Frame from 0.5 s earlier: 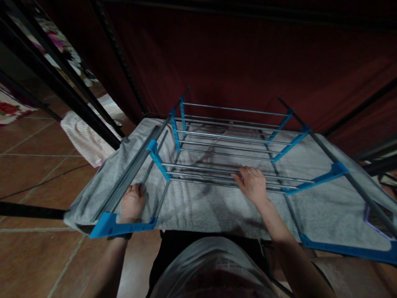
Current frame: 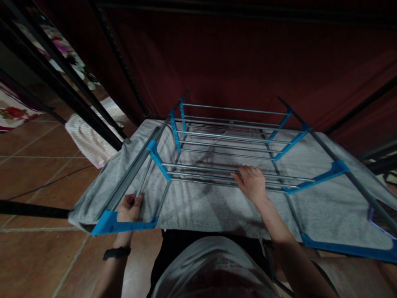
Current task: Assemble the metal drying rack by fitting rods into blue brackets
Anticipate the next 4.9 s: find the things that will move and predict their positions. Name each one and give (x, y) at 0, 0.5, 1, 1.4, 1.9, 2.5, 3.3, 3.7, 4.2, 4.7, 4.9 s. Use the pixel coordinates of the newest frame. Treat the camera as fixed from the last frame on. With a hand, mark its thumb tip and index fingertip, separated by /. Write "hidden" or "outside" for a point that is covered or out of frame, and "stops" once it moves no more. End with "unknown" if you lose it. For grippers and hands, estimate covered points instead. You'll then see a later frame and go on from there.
grey metal rod: (145, 174) (75, 197) (73, 244) (91, 242) (199, 180) (234, 194) (243, 182) (233, 181) (228, 172) (233, 168) (235, 167)
left hand: (141, 197)/(136, 199) (124, 212)/(126, 217) (127, 233)/(130, 245) (141, 234)/(148, 242) (174, 228)/(175, 227) (198, 212)/(197, 209) (202, 190)/(204, 185) (201, 186)/(204, 180) (205, 175)/(208, 170) (211, 170)/(214, 166) (213, 168)/(215, 165)
right hand: (232, 174)/(238, 175) (232, 174)/(238, 175) (232, 174)/(238, 175) (232, 174)/(238, 176) (232, 174)/(238, 176) (249, 179)/(245, 170) (257, 193)/(250, 191) (252, 183)/(250, 174) (257, 177)/(255, 170) (261, 174)/(259, 168) (262, 173)/(261, 168)

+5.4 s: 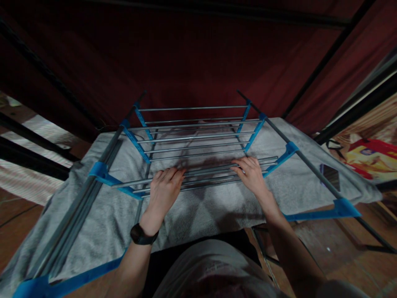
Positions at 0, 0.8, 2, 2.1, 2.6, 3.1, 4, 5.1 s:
left hand: (183, 177)/(185, 171) (184, 176)/(185, 171) (185, 174)/(185, 170) (184, 174)/(186, 170) (179, 176)/(181, 169) (180, 176)/(183, 170) (180, 177)/(184, 170) (104, 172)/(109, 171)
right hand: (232, 169)/(231, 164) (232, 168)/(231, 164) (234, 166)/(232, 162) (234, 166)/(232, 162) (232, 164)/(230, 160) (233, 165)/(232, 161) (210, 173)/(205, 167) (190, 178)/(184, 171)

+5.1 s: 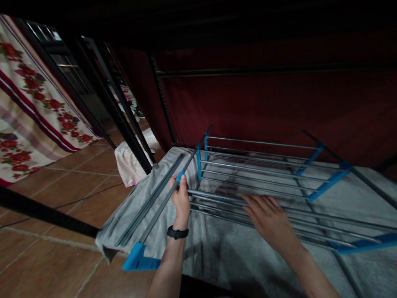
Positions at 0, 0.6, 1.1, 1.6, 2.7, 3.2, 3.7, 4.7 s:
metal drying rack with blue brackets: (254, 189) (254, 189) (252, 188) (251, 187) (252, 187) (252, 187) (256, 184) (265, 181)
left hand: (183, 178)/(183, 178) (182, 176)/(186, 178) (178, 182)/(184, 178) (174, 184)/(181, 173) (185, 183)/(183, 174) (183, 185)/(185, 181) (182, 193)/(176, 182) (258, 218)/(263, 214)
right hand: (247, 209)/(241, 199) (195, 198)/(193, 198) (201, 196)/(193, 191) (186, 190)/(184, 188) (189, 185)/(189, 187) (189, 186)/(188, 188) (207, 194)/(199, 185) (327, 252)/(330, 248)

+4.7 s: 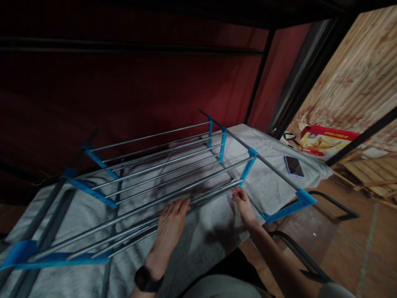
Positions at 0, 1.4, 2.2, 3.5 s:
left hand: (185, 210)/(189, 202) (202, 198)/(207, 188) (197, 200)/(208, 186) (194, 201)/(206, 186)
right hand: (234, 195)/(236, 190) (243, 172)/(240, 173) (246, 168)/(244, 164) (253, 154)/(247, 163)

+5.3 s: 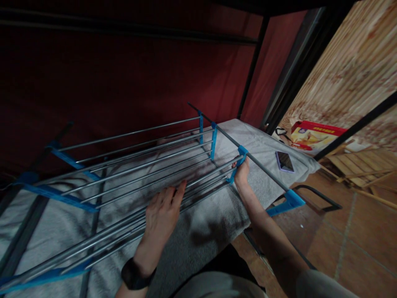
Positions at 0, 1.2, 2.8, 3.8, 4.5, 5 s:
grey metal rod: (176, 192) (174, 193) (158, 205) (160, 203) (156, 203) (158, 206)
metal drying rack with blue brackets: (169, 171) (169, 172) (157, 184) stops
left hand: (174, 198)/(184, 184) (168, 199)/(177, 184) (31, 278)/(6, 277) (3, 286)/(3, 278) outside/(2, 277) outside/(4, 271)
right hand: (242, 155)/(239, 161) (246, 153)/(238, 161) (177, 220)/(161, 218) (144, 215)/(137, 211) (142, 215)/(131, 212) (144, 218)/(137, 215)

